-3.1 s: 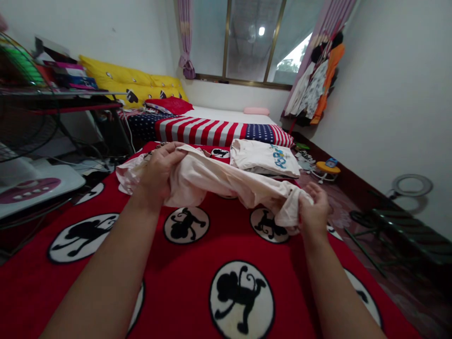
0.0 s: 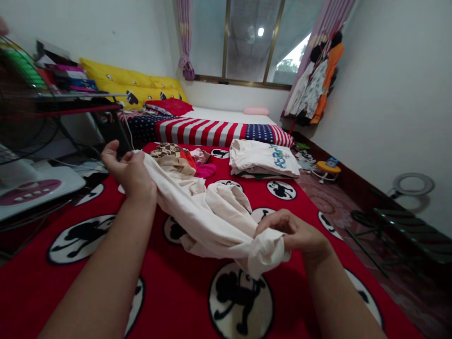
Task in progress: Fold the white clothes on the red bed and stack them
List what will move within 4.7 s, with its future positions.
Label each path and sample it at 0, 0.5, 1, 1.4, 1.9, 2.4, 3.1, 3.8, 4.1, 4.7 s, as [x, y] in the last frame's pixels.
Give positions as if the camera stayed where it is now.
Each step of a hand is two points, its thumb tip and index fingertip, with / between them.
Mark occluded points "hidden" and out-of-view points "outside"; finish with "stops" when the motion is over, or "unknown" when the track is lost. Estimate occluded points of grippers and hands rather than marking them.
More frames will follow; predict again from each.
white T-shirt with yellow print: [210, 221] [213, 226] [222, 231] [221, 212] [219, 214] [219, 214] [219, 214] [226, 211] [225, 205] [222, 203]
right hand: [282, 245]/[259, 234] [235, 218]/[234, 206] [276, 206]/[273, 208] [286, 189]/[300, 172] [259, 209]/[257, 208] [261, 208]/[258, 208] [266, 256]/[252, 229] [291, 223]/[280, 217] [308, 226]/[301, 218] [260, 259]/[260, 242]

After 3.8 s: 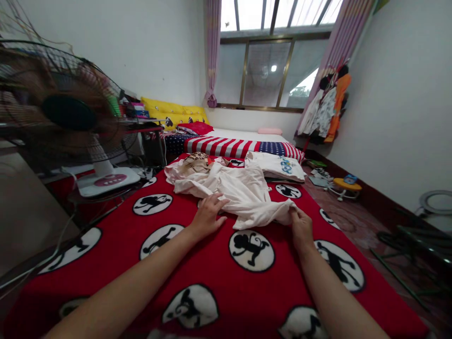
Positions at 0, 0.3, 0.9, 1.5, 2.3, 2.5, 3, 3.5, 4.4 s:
white T-shirt with yellow print: [242, 193] [241, 190] [238, 190] [239, 192] [238, 207] [239, 209] [233, 242] [237, 241] [239, 234]
left hand: [223, 216]/[229, 201] [208, 206]/[214, 194] [209, 203]/[211, 194] [207, 199]/[212, 198] [170, 215]/[179, 211] [159, 218]/[169, 216] [190, 201]/[184, 207] [227, 196]/[225, 188] [215, 175]/[220, 172]
right hand: [289, 203]/[283, 204] [304, 209]/[301, 207] [265, 227]/[266, 217] [295, 206]/[290, 209] [296, 214]/[297, 210] [321, 226]/[314, 216] [295, 218]/[296, 216] [270, 197]/[278, 188] [293, 200]/[293, 199]

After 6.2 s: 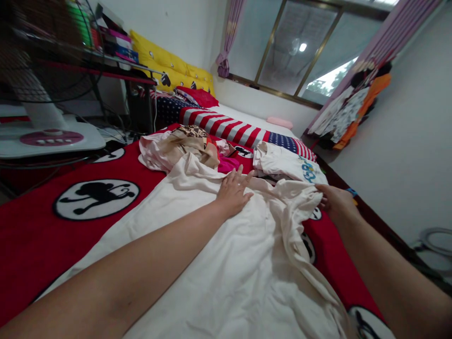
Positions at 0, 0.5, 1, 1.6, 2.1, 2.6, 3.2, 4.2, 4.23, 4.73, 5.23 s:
white T-shirt with yellow print: [230, 254] [231, 256] [231, 259] [224, 250] [225, 247] [222, 246] [217, 247] [214, 241] [214, 241] [221, 245] [224, 245]
left hand: [251, 194]/[254, 171] [250, 194]/[251, 174] [251, 197]/[251, 176] [237, 179]/[229, 182] [216, 163]/[213, 162] [221, 158]/[220, 156] [199, 180]/[201, 178] [209, 154]/[209, 155] [210, 154]/[211, 154] [233, 183]/[232, 181] [242, 189]/[235, 174]

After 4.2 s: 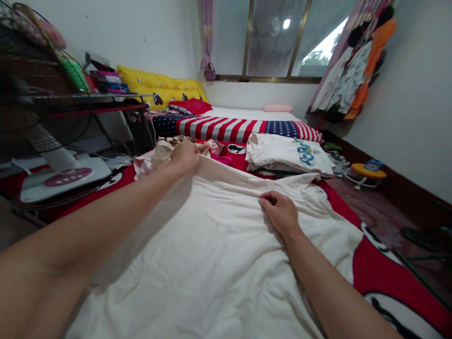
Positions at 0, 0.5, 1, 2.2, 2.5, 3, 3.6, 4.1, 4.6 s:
white T-shirt with yellow print: [215, 243] [224, 246] [227, 245] [229, 250] [239, 267] [233, 263] [234, 262] [234, 266] [240, 265]
left hand: [196, 160]/[198, 160] [225, 182]/[225, 181] [235, 187]/[228, 173] [235, 187]/[230, 173] [231, 186]/[231, 179] [226, 243]/[227, 218] stops

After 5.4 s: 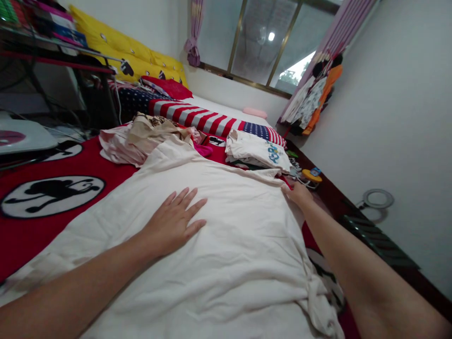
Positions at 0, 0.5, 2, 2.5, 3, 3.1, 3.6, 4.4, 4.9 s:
white T-shirt with yellow print: [212, 243] [209, 242] [188, 210] [201, 215] [195, 218] [195, 221] [200, 233] [202, 234] [223, 237]
left hand: [204, 221]/[206, 200] [204, 219]/[205, 200] [228, 215]/[217, 194] [244, 285]/[232, 282] [262, 298]/[266, 242] [264, 294]/[280, 263] outside/[280, 332] outside [91, 313]/[103, 292]
right hand: [282, 187]/[289, 187] [315, 250]/[310, 248] [304, 260]/[310, 266] [327, 273]/[321, 270] [306, 281]/[297, 249] [318, 294]/[307, 277] outside/[339, 313] [333, 277]/[328, 266] outside

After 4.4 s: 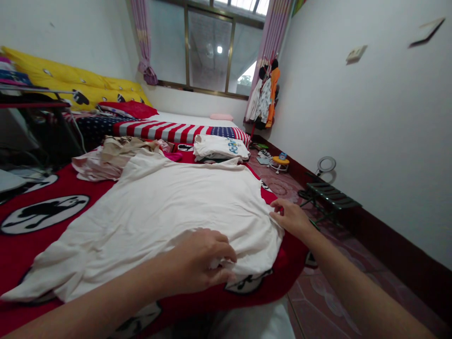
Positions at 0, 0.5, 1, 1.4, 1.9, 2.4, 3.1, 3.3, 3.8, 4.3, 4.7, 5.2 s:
white T-shirt with yellow print: [180, 212] [197, 211] [189, 206] [193, 201] [190, 207] [190, 195] [190, 194] [188, 194] [191, 199] [189, 196] [186, 193] [185, 191]
left hand: [231, 276]/[232, 269] [107, 250]/[111, 246] [67, 266]/[84, 256] [71, 263]/[91, 232] [32, 250]/[46, 243] [98, 190]/[95, 191] [111, 187]/[110, 187] [108, 181]/[107, 180] [157, 190]/[157, 188] [163, 192]/[164, 192] [179, 199]/[182, 199] [211, 216]/[216, 219]
right hand: [274, 213]/[272, 209] [240, 280]/[226, 272] [257, 215]/[256, 211] [254, 238]/[245, 233] [274, 237]/[269, 232] unknown

